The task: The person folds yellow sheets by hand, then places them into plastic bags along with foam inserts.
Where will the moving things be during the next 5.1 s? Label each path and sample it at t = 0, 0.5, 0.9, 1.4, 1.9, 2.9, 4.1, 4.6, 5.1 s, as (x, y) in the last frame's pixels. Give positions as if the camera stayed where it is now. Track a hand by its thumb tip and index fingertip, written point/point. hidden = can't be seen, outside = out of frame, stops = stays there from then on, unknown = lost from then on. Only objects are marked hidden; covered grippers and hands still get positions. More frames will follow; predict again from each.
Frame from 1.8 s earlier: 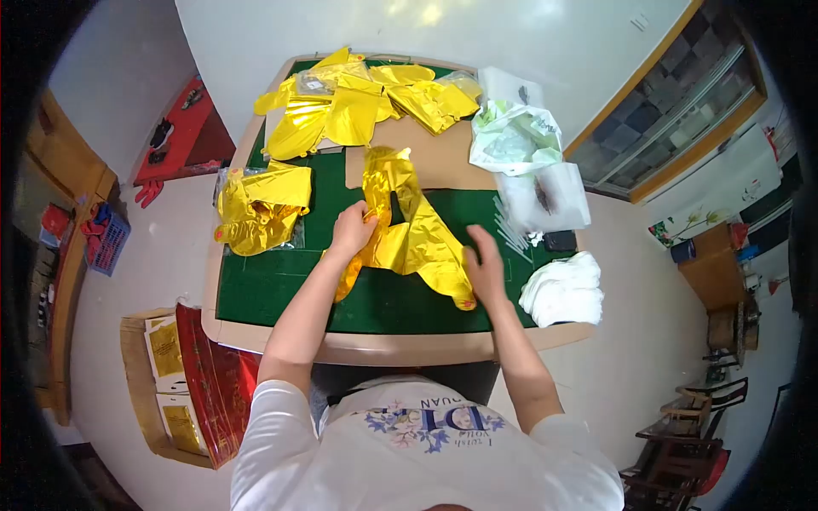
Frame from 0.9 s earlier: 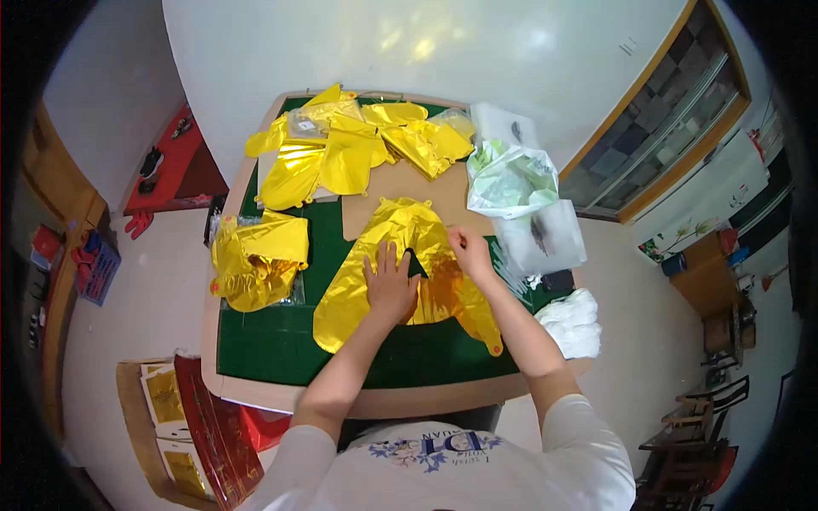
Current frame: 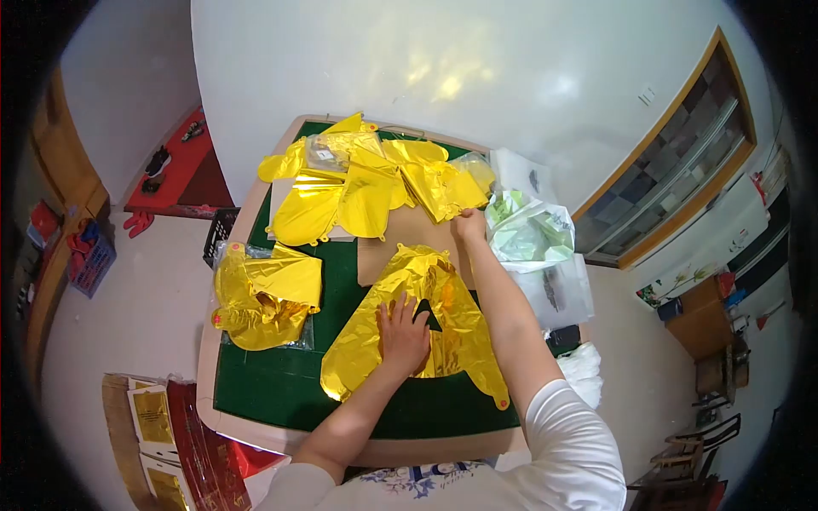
gold foil balloon sheet: (447, 189) (448, 182) (494, 193) (565, 351) (622, 300) (586, 433) (463, 398) stops
gold foil balloon sheet: hidden hidden hidden hidden (355, 244) (462, 223) (456, 189) (462, 200) (462, 200)
left hand: (426, 328)/(425, 313) (424, 327)/(424, 314) (424, 323)/(421, 309) (526, 301)/(516, 285) (270, 210)/(265, 215) (432, 350)/(433, 335) unknown
right hand: (453, 212)/(457, 215) (461, 185)/(462, 192) (535, 150)/(534, 148) (581, 271)/(594, 278) (706, 317)/(703, 311) (624, 444)/(615, 411) (465, 194)/(467, 183) (499, 283)/(495, 276) (538, 432)/(534, 430)

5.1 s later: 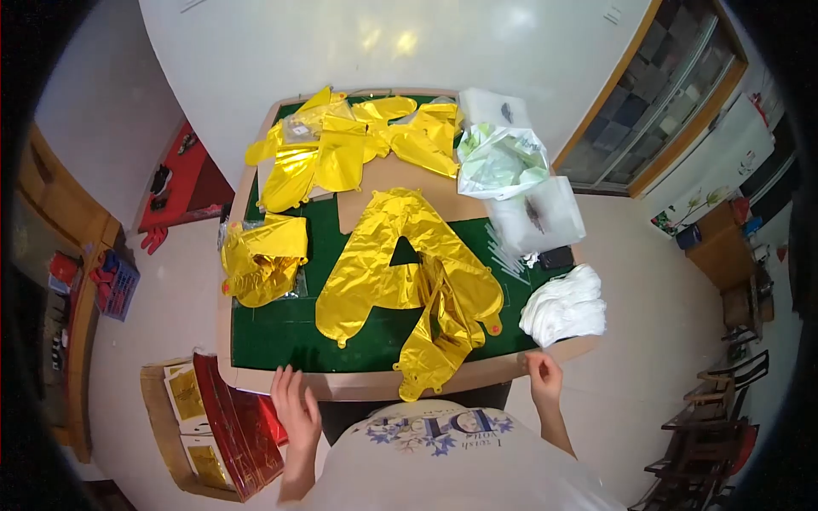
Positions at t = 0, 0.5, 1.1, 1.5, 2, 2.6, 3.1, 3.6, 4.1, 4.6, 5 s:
gold foil balloon sheet: (441, 326) (419, 330) (418, 306) (471, 286) (399, 280) (426, 283) (435, 287) (428, 281) (434, 284) (438, 305) (429, 301)
left hand: (309, 390)/(301, 371) (388, 341)/(379, 318) (376, 295)/(381, 280) (427, 383)/(435, 358) (384, 302)/(378, 282) (419, 282)/(414, 243) (386, 296)/(376, 281) (380, 266)/(377, 256) (389, 305)/(382, 290) (391, 305)/(381, 277) (406, 262)/(405, 258)
right hand: (529, 357)/(525, 355) (461, 350)/(454, 340) (464, 323)/(461, 314) (474, 297)/(484, 301) (412, 338)/(417, 304) (433, 285)/(416, 275) (444, 280)/(431, 274) (422, 304)/(416, 289) (456, 283)/(451, 274) (496, 264)/(493, 255) (443, 301)/(442, 280)

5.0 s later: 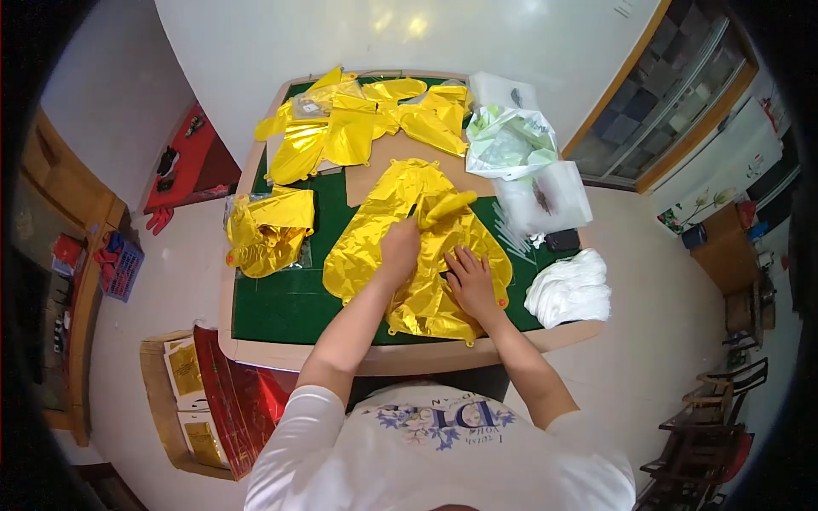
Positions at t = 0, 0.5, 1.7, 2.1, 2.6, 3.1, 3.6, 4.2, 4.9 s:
gold foil balloon sheet: (435, 268) (437, 249) (474, 243) (454, 234) stops
gold foil balloon sheet: (350, 132) (350, 132) (350, 132) (350, 132) (350, 132) (350, 132) (350, 132) (347, 124) (313, 71)
left hand: (413, 236)/(411, 232) (424, 263)/(421, 237) unknown
right hand: (449, 276)/(448, 255) (472, 265)/(470, 247) (486, 268)/(481, 250) (486, 268)/(480, 249) (478, 252)/(474, 235) (459, 245)/(456, 229) stops

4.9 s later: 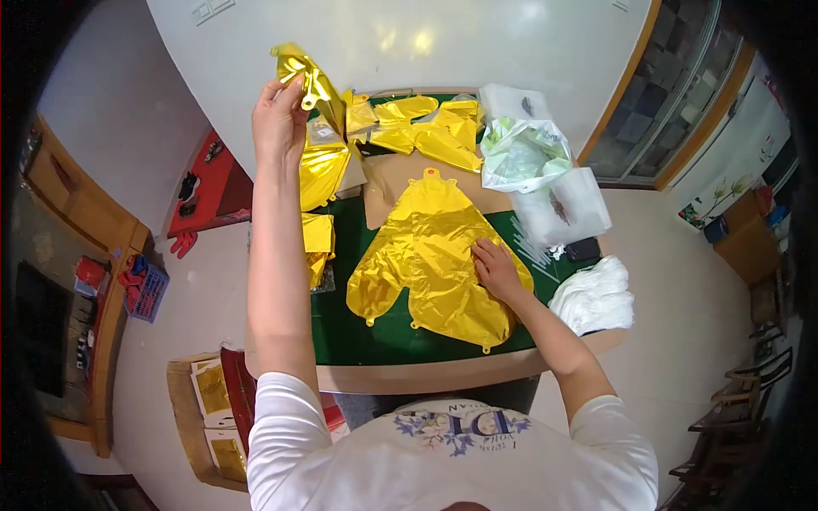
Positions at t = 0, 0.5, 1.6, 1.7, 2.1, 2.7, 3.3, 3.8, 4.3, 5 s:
gold foil balloon sheet: (320, 102) (403, 206) (421, 243) (426, 255) (413, 232) (447, 232) (496, 271) (454, 272) stops
left hand: (293, 81)/(292, 80) (373, 123)/(375, 107) (383, 193)/(393, 189) (378, 189)/(386, 184) (421, 210)/(411, 191) (454, 224)/(431, 231) (446, 308)/(421, 239) (434, 297)/(437, 302) (419, 306)/(415, 300) (421, 311)/(420, 298)
right hand: (478, 262)/(475, 247) (452, 213)/(447, 171) (453, 292)/(449, 280) (457, 296)/(454, 284) (443, 288)/(464, 241) (453, 289)/(498, 232) (520, 235)/(524, 208) (470, 286)/(478, 258) (481, 278)/(486, 256) (480, 304)/(473, 297)

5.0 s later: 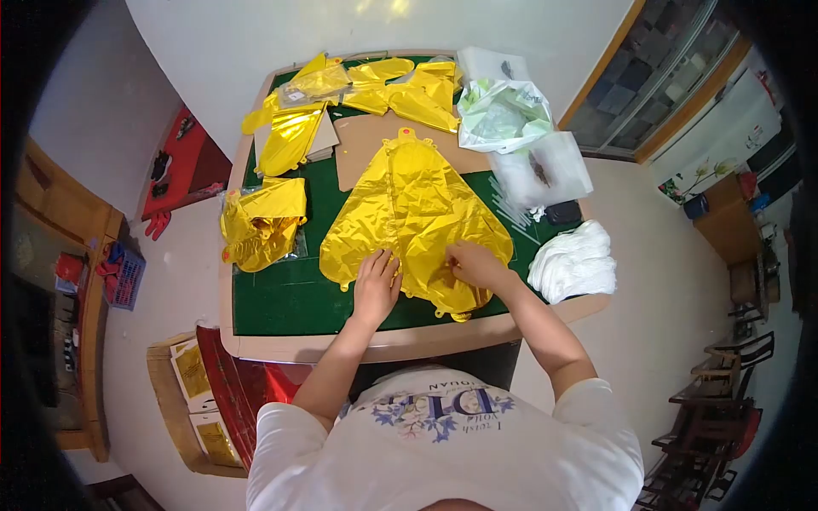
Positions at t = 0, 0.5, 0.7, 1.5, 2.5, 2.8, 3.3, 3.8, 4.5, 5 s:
left hand: (397, 274)/(396, 261) (396, 273)/(395, 260) (396, 274)/(396, 261) (394, 275)/(392, 253) (395, 275)/(392, 253) (394, 273)/(392, 254) (417, 221)/(413, 199) (421, 225)/(417, 204) (421, 226)/(418, 204) unknown
right hand: (459, 266)/(451, 259) (478, 251)/(465, 231) (438, 259)/(429, 235) (432, 244)/(427, 221) (435, 231)/(433, 211) (434, 231)/(433, 211) (434, 230)/(432, 212) (453, 212)/(457, 199) (467, 194)/(473, 198) (455, 216)/(451, 201)

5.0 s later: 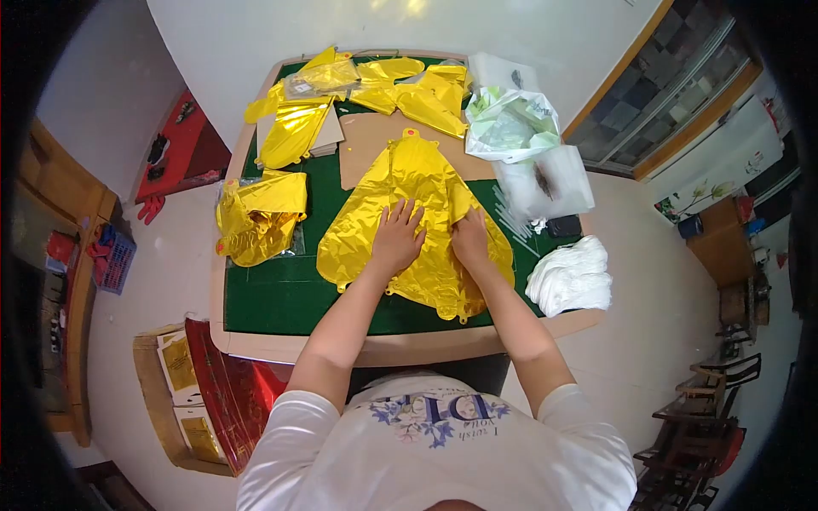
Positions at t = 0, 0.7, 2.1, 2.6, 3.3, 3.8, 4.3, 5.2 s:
right hand: (457, 223)/(454, 208) (445, 225)/(441, 208) (490, 264)/(497, 254) (484, 262)/(488, 264) (462, 272)/(453, 254) (457, 265)/(450, 246) (452, 262)/(447, 243) (480, 277)/(488, 275)

